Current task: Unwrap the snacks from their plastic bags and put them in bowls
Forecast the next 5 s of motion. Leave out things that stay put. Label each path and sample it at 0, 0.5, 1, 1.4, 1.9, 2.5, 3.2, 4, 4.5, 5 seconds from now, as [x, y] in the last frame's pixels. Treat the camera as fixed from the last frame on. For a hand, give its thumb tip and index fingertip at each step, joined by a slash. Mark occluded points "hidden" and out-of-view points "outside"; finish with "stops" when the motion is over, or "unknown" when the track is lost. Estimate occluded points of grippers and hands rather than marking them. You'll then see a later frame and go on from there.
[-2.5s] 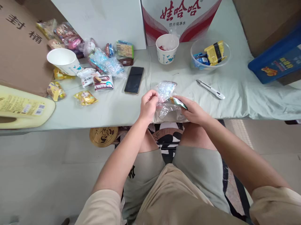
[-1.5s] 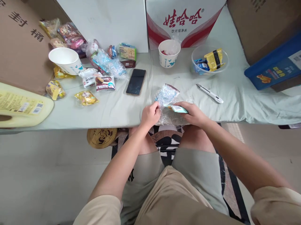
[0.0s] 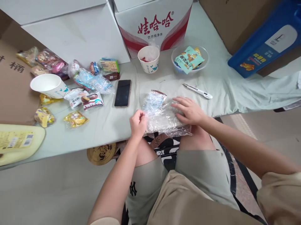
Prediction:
clear plastic wrapper: [166, 121] [166, 121] [166, 118] [173, 118] [164, 122] [164, 122] [167, 117] [166, 124] [171, 128] [169, 125]
blue and brown snack in clear plastic: [154, 101] [154, 101] [154, 101] [154, 101] [154, 101] [154, 101] [157, 87] [155, 92] stops
left hand: [144, 116]/[144, 117] [151, 136]/[153, 128] [147, 130]/[148, 131] [145, 134]/[146, 134] [148, 132]/[138, 121] [140, 125]/[144, 134] [159, 102]/[158, 94] [153, 124]/[153, 118] [169, 131]/[167, 127] [163, 121]/[162, 124]
right hand: [176, 114]/[170, 108] [175, 114]/[168, 106] [182, 133]/[179, 113] [199, 112]/[199, 114] [190, 114]/[193, 115] [187, 116]/[187, 120] [185, 117]/[187, 120] stops

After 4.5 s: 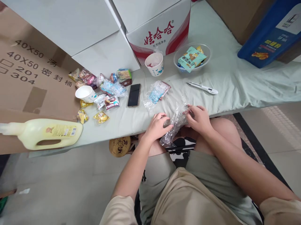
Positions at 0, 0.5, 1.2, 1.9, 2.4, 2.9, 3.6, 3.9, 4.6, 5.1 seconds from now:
clear plastic wrapper: [174, 124] [171, 120] [168, 123] [165, 120] [165, 121] [163, 120] [171, 113] [169, 113] [166, 121] [167, 100]
left hand: [172, 126]/[171, 123] [165, 116]/[165, 119] [158, 123]/[156, 119] [153, 125]/[149, 116] [151, 133]/[150, 125] [143, 120]/[141, 121] [149, 114]/[146, 115] [148, 115]/[146, 113] [150, 115]/[150, 106] [148, 90]/[146, 77]
right hand: [187, 114]/[186, 115] [186, 113]/[188, 115] [187, 113]/[187, 115] [187, 113]/[188, 116] [186, 114]/[186, 115] [186, 115]/[186, 115] [192, 103]/[189, 100] [189, 103]/[187, 96] [175, 116]/[170, 100] [167, 98]/[169, 99]

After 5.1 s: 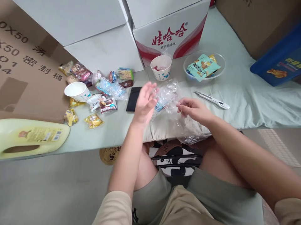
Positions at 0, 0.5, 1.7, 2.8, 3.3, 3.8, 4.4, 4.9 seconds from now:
clear plastic wrapper: [176, 112] [168, 114] [168, 114] [169, 110] [169, 110] [169, 111] [170, 112] [168, 107]
left hand: [158, 101]/[155, 83] [167, 114]/[169, 110] [167, 112]/[166, 108] [166, 111]/[162, 106] [166, 111]/[164, 107] [166, 111]/[164, 108] [168, 112]/[165, 110] [163, 107]/[157, 101]
right hand: [176, 109]/[178, 110] [174, 109]/[170, 104] [171, 110]/[178, 112] [172, 110]/[174, 105] [173, 111]/[173, 106] [172, 111]/[172, 106] [172, 111]/[171, 108] [171, 110]/[173, 106]

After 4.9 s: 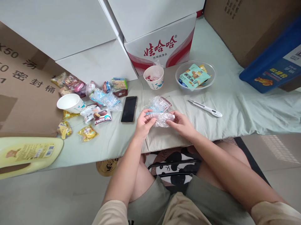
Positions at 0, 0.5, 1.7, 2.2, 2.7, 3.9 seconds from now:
clear plastic wrapper: [162, 119] [164, 120] [185, 70] [156, 71] [159, 74] [159, 75]
left hand: [157, 119]/[152, 112] [160, 123]/[156, 118] [177, 71]/[179, 70] [152, 79]/[153, 74] [159, 76]/[159, 76] [118, 101]/[111, 91]
right hand: [166, 121]/[168, 117] [169, 122]/[170, 121] [164, 121]/[159, 117] [160, 121]/[156, 118] [159, 122]/[155, 118] [160, 124]/[158, 125]

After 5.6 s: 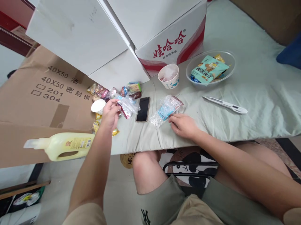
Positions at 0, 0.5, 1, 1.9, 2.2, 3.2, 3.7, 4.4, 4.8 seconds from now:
white and maroon snack in clear plastic: [125, 109] [167, 113] [171, 109] [173, 108] [172, 108] [167, 105] [180, 112] [175, 115] [175, 116]
white utility knife: [225, 104] [225, 104] [225, 104] [186, 114] [186, 115] [185, 110] [204, 104] [209, 105] [209, 105]
left hand: [121, 105]/[121, 100] [164, 111]/[167, 104] [171, 113]/[163, 105] [173, 115]/[168, 106] [173, 115]/[167, 106] [165, 111]/[156, 102] [178, 119]/[177, 110] [161, 111]/[164, 107] [170, 116]/[170, 111]
right hand: [172, 123]/[170, 123] [175, 120]/[172, 120] [190, 108]/[188, 102] [184, 116]/[183, 113] [185, 117]/[183, 114] [187, 113]/[182, 109] [200, 106]/[198, 101] [188, 112]/[184, 112] [182, 117]/[178, 115]

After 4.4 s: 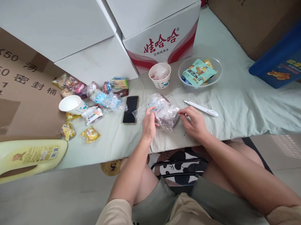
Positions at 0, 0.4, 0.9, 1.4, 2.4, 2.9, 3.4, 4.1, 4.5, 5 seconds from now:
white and maroon snack in clear plastic: [166, 117] [166, 118] [168, 118] [169, 117] [169, 118] [169, 118] [170, 119] [170, 119] [171, 121] [167, 119]
left hand: [153, 112]/[156, 108] [163, 118]/[162, 113] [153, 112]/[153, 112] [154, 113]/[154, 113] [156, 116]/[157, 117] [157, 115]/[158, 117] [157, 116]/[158, 118] [159, 118]/[160, 119] [164, 123]/[164, 122] [149, 110]/[148, 111]
right hand: [181, 114]/[177, 114] [174, 119]/[170, 117] [182, 116]/[176, 114] [183, 118]/[180, 118] [183, 117]/[179, 117] [181, 117]/[179, 117] [182, 114]/[181, 120] [180, 116]/[181, 122] [179, 116]/[181, 122] [181, 119]/[177, 117]

